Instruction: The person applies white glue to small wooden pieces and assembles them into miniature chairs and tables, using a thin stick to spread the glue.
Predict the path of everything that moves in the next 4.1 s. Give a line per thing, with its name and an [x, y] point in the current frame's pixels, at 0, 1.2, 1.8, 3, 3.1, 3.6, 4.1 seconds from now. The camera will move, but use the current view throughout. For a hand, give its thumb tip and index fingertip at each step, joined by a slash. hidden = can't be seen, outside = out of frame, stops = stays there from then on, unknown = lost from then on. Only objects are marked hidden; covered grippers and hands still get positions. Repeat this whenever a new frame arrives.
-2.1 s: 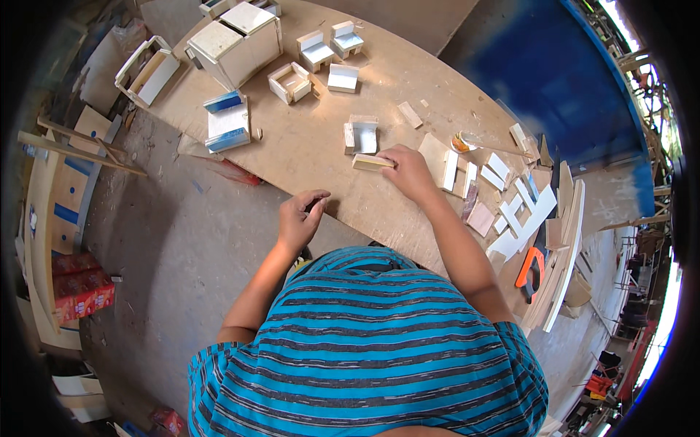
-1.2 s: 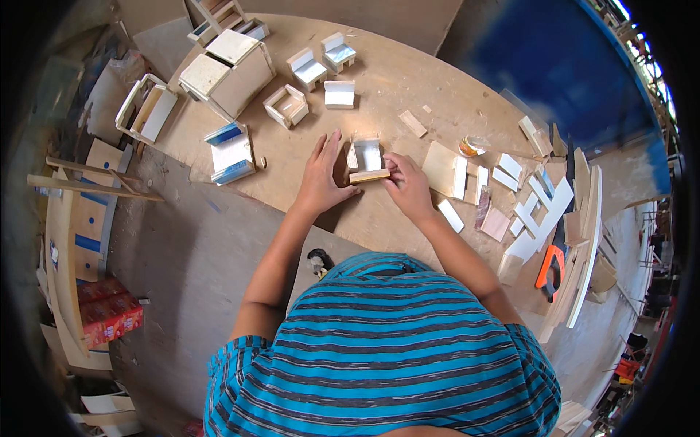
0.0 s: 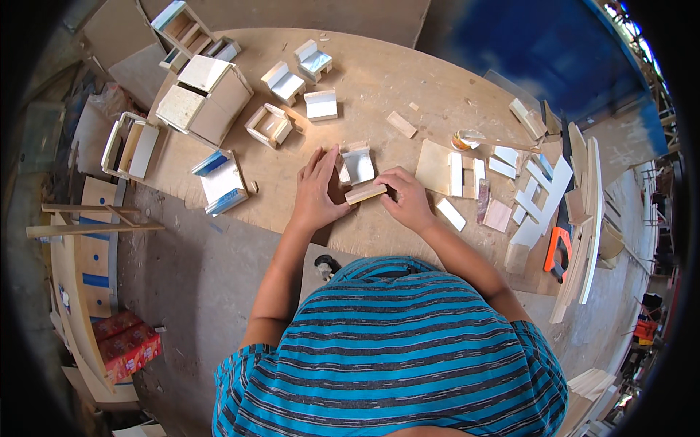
pinkish-brown rectangular wood piece: [365, 192] [408, 223] stops
left hand: [348, 203]/[335, 146] [351, 190]/[331, 135] [340, 189]/[322, 139] [340, 188]/[323, 146] stops
right hand: [385, 195]/[380, 183] [368, 183]/[358, 129] [360, 182]/[352, 141] stops

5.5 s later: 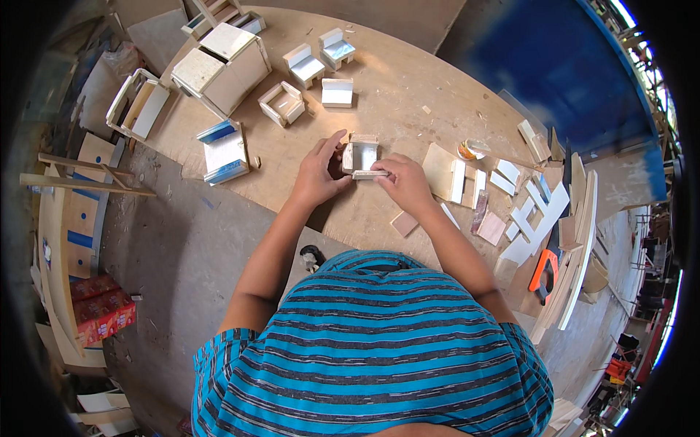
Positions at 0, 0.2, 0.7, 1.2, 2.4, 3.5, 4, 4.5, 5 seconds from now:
right hand: [378, 179]/[375, 167] [378, 180]/[375, 170] [383, 193]/[385, 177] [373, 189]/[371, 180] [367, 187]/[368, 169] [372, 185]/[373, 172] [372, 179]/[376, 169] [381, 180]/[381, 170] [378, 180]/[378, 167]

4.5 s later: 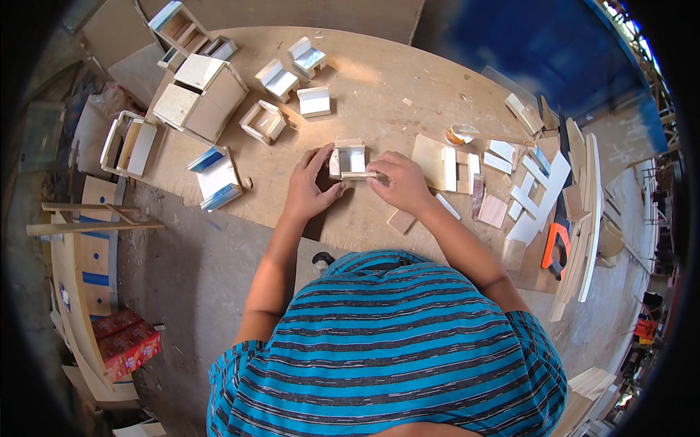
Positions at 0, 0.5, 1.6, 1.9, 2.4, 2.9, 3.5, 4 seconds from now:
miniature wooden armchair with white seat: [348, 160] [349, 156] [348, 153] [349, 156] [335, 161] [299, 164] [297, 172] [302, 173]
small wood slat with one white face: [359, 175] [356, 175] [356, 178] [361, 172] [365, 165] [363, 163] [368, 156] [381, 152]
right hand: [372, 180]/[371, 170] [369, 181]/[367, 168] [366, 184]/[364, 168] [372, 178]/[368, 169] [378, 160]/[368, 150] [358, 181]/[372, 136] [369, 174]/[375, 131] [386, 171]/[382, 132]

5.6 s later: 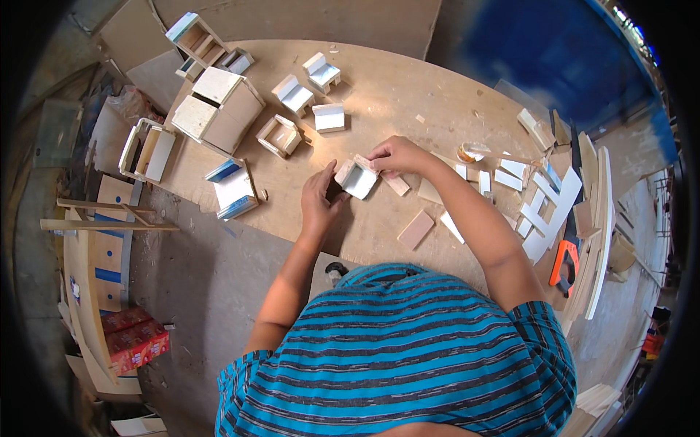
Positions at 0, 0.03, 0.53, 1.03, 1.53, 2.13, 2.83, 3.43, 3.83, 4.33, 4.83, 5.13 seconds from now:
miniature wooden armchair with white seat: [357, 177] [358, 177] [373, 182] [366, 225] [366, 225] [366, 225] [366, 225] [368, 112] [370, 94] stops
miniature wooden table: [521, 272] [521, 272] [521, 272] [521, 272] [521, 272] [521, 272] [521, 272] [521, 272] [521, 272] [521, 272] [523, 266] [524, 256]
left hand: [345, 197]/[333, 161] [344, 196]/[333, 161] [343, 195]/[330, 164] [342, 189]/[325, 155] [359, 191]/[316, 146] [370, 169]/[330, 125] [338, 191]/[307, 160] [338, 210]/[318, 183] [336, 210]/[317, 185] [340, 219]/[332, 188] [396, 243]/[397, 208] [406, 240]/[409, 207]
right hand: [371, 167]/[367, 163] [371, 166]/[367, 163] [371, 167]/[367, 164] [378, 157]/[371, 154] [410, 183]/[407, 156] [410, 176]/[412, 153] [402, 182]/[401, 163] [370, 147]/[372, 126] [368, 153]/[370, 129] [421, 237]/[426, 230] [513, 262]/[534, 247] [511, 258]/[534, 235]

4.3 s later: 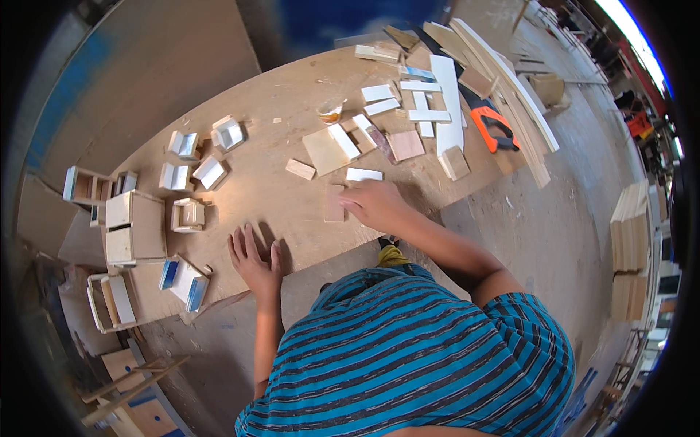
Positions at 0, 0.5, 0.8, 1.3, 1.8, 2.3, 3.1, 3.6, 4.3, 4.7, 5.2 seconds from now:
pinkish-brown rectangular wood piece: [335, 203] [330, 205] [331, 200] [394, 168] [405, 161] [420, 153] [420, 153] [420, 153] [420, 153] [420, 153] [402, 177]
miniature wooden table: [454, 163] [451, 158] [448, 151] [428, 125] [430, 145] [433, 157] [427, 191] [425, 180] [420, 173] [404, 187] [322, 205]
left hand: [275, 244]/[250, 226] [330, 228]/[307, 201] [337, 220]/[317, 193] [384, 194]/[378, 164] [435, 170]/[415, 146] [425, 170]/[416, 159] [429, 208]/[416, 172] [433, 200]/[403, 168] [428, 204]/[398, 162] [398, 209]/[390, 179] [321, 224]/[303, 202]
right hand: [343, 207]/[344, 199] [442, 163]/[448, 137] [439, 162]/[443, 129] [429, 144]/[411, 115] [437, 148]/[408, 133] [434, 158]/[423, 149] [433, 209]/[421, 188] [435, 186]/[419, 171] [416, 174]/[405, 164] [418, 160]/[413, 165] [393, 192]/[393, 177]

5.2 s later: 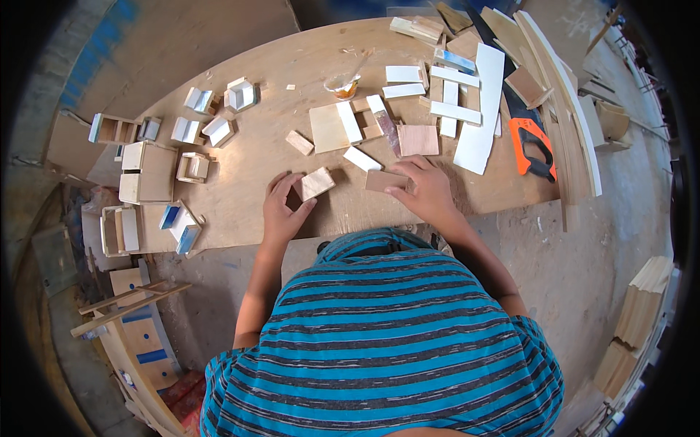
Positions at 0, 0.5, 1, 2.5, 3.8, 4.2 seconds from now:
pinkish-brown rectangular wood piece: [386, 181] hidden hidden [423, 167] stops
miniature wooden table: [314, 184] [320, 183] [322, 180] [327, 185] [318, 180] [325, 169]
short white wood strip: [362, 160] [362, 160] [361, 156] [344, 157] stops
left hand: [312, 201]/[299, 175] [314, 197]/[299, 173] [318, 196]/[301, 172] [325, 195]/[319, 173] [317, 197]/[299, 170] [311, 194]/[295, 169]
right hand: [393, 188]/[397, 172] [399, 178]/[396, 153] [379, 163]/[377, 148] [333, 210]/[324, 171] [334, 194]/[322, 164] [340, 185]/[333, 156]

